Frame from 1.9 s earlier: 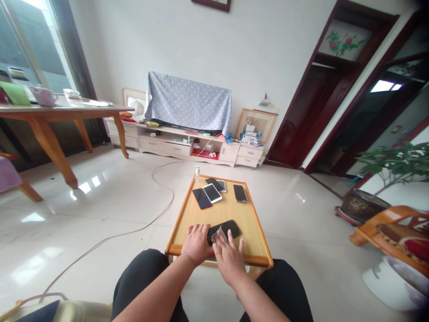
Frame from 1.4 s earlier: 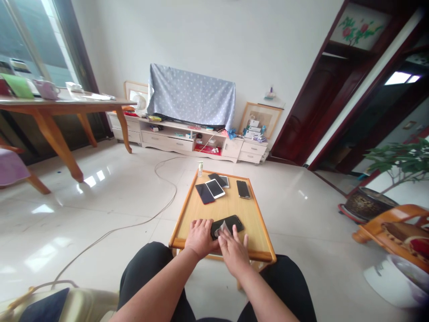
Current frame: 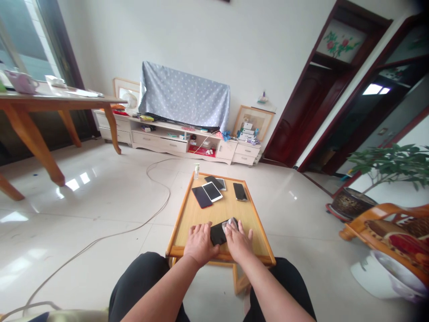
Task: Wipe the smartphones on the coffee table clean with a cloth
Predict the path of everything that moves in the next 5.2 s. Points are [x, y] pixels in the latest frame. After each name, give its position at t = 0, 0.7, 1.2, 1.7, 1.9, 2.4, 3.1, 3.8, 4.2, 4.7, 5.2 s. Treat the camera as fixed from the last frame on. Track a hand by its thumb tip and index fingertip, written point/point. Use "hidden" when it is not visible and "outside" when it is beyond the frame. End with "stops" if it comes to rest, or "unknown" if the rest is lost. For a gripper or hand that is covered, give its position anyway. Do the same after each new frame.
black smartphone: [223, 232] [225, 230] [224, 229] [227, 227] [227, 225] [227, 224] [230, 224] [235, 224] [237, 224] [239, 226] [239, 227]
small white wiping cloth: [229, 224] [221, 229] [224, 229] [220, 237] [216, 232] [219, 235] [219, 223] [225, 226] [232, 225] [239, 230] [242, 230]
left hand: [216, 245]/[213, 224] [217, 241]/[213, 223] [216, 244]/[214, 223] [218, 240]/[213, 218] [218, 241]/[213, 217] [218, 239]/[212, 216] [219, 236]/[218, 225] [222, 236]/[222, 223] [226, 237]/[223, 223] [231, 239]/[227, 226] [229, 241]/[225, 224]
right hand: [226, 230]/[223, 225] [222, 236]/[220, 227] [225, 228]/[226, 230] [220, 237]/[223, 237] [217, 233]/[220, 233] [218, 236]/[221, 234] [223, 226]/[219, 224] [229, 230]/[225, 222] [235, 231]/[231, 223] [242, 238]/[237, 228] [244, 236]/[236, 231]

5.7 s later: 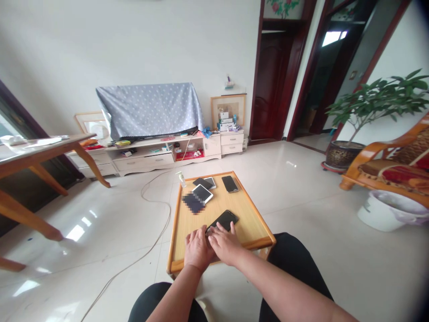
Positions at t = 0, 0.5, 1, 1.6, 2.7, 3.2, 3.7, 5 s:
black smartphone: [222, 224] [222, 228] [225, 230] [223, 233] [216, 234] [215, 232] [216, 232] [220, 225]
small white wiping cloth: [211, 231] [237, 217] [240, 228] [234, 230] hidden hidden hidden [226, 218]
left hand: [211, 242]/[207, 228] [215, 243]/[208, 228] [220, 246]/[211, 228] [217, 249]/[214, 232] [213, 248]/[208, 232] [213, 247]/[206, 226] [213, 246]/[208, 226] [215, 236]/[214, 222]
right hand: [212, 236]/[206, 234] [241, 224]/[235, 219] [245, 229]/[240, 227] [239, 229]/[237, 225] unknown

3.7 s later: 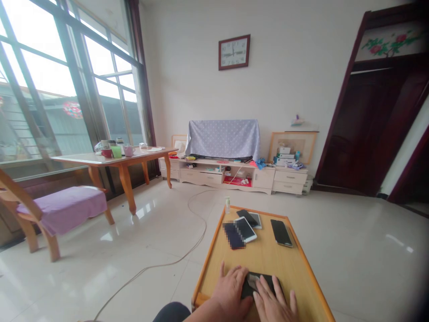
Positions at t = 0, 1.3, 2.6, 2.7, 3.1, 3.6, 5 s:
black smartphone: [260, 286] [265, 280] [268, 281] [267, 279] [267, 281] [274, 277] [258, 278]
small white wiping cloth: hidden [276, 275] [259, 283] [258, 282] [270, 267] [288, 276] [269, 266]
left hand: [254, 304]/[251, 273] [257, 291]/[259, 272] [256, 291]/[257, 273] [255, 291]/[257, 273] [255, 288]/[258, 271] [263, 292]/[262, 285] [254, 291]/[250, 265]

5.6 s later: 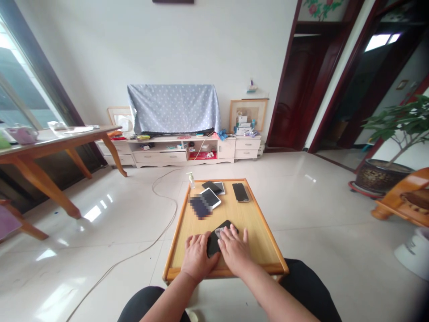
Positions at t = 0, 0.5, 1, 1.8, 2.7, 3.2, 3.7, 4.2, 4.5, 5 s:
small white wiping cloth: [220, 232] [226, 225] [231, 226] [231, 222] [237, 235] [229, 242] [242, 237] [229, 243] [215, 243] [232, 234]
left hand: [215, 252]/[212, 235] [215, 255]/[214, 235] [212, 256]/[207, 231] [214, 254]/[209, 232] [216, 256]/[213, 238] [214, 259]/[210, 241] [214, 260]/[214, 250] [211, 252]/[213, 250] [211, 251]/[214, 249] [210, 249]/[213, 245]
right hand: [221, 239]/[219, 231] [223, 234]/[222, 226] [230, 234]/[231, 225] [228, 230]/[228, 222] [237, 245]/[234, 236] [231, 253]/[228, 241] [248, 243]/[242, 237] [229, 237]/[224, 235] [219, 242]/[214, 240] [232, 227]/[228, 226]

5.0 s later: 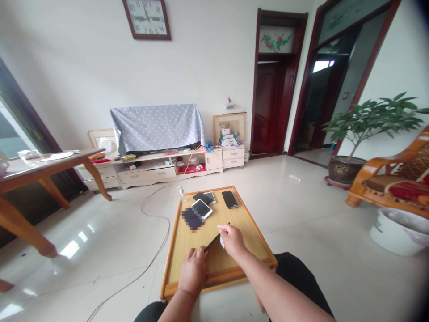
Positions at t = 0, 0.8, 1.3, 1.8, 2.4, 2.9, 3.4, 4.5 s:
black smartphone: [216, 239] [218, 242] [219, 243] [219, 243] [219, 242] [227, 242] [227, 244] [229, 252]
small white wiping cloth: [221, 235] [230, 236] [232, 238] [232, 228] [230, 232] [223, 239] [237, 228] [245, 238]
left hand: [203, 253]/[206, 249] [209, 260]/[211, 255] [210, 265]/[211, 254] [213, 256]/[207, 245] [213, 258]/[207, 247] [215, 255]/[217, 250] [217, 255]/[217, 252] [219, 255]/[216, 253]
right hand: [220, 229]/[217, 229] [231, 231]/[228, 231] [233, 237]/[231, 237] [234, 236]/[229, 231] [236, 241]/[230, 240] [228, 243]/[224, 242] [239, 226]/[236, 230] [249, 235]/[247, 242]

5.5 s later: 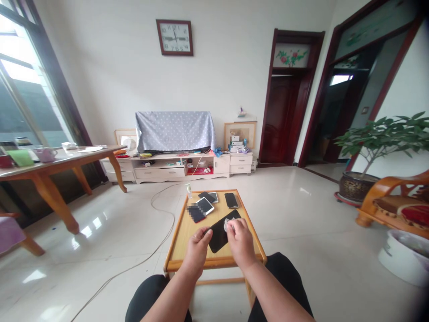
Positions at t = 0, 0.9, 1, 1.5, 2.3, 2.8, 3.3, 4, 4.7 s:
black smartphone: [223, 231] [201, 251] [205, 249] [197, 248] [193, 239] [193, 250] [199, 281] [208, 260] [210, 293]
small white wiping cloth: [227, 224] [212, 230] [199, 242] [196, 234] [195, 245] [210, 229] [201, 258] [220, 260] hidden
left hand: [213, 231]/[213, 229] [192, 246]/[196, 240] [190, 246]/[194, 242] [180, 247]/[186, 242] [169, 245]/[178, 239] [178, 245]/[182, 242] [189, 255]/[189, 260] [202, 252]/[206, 250] [212, 264]/[211, 276]
right hand: [229, 227]/[226, 228] [215, 234]/[215, 234] [205, 243]/[205, 242] [199, 237]/[203, 239] [200, 249]/[202, 252] [215, 232]/[213, 230] [199, 261]/[197, 262] [217, 239]/[213, 236] [202, 248]/[197, 244]

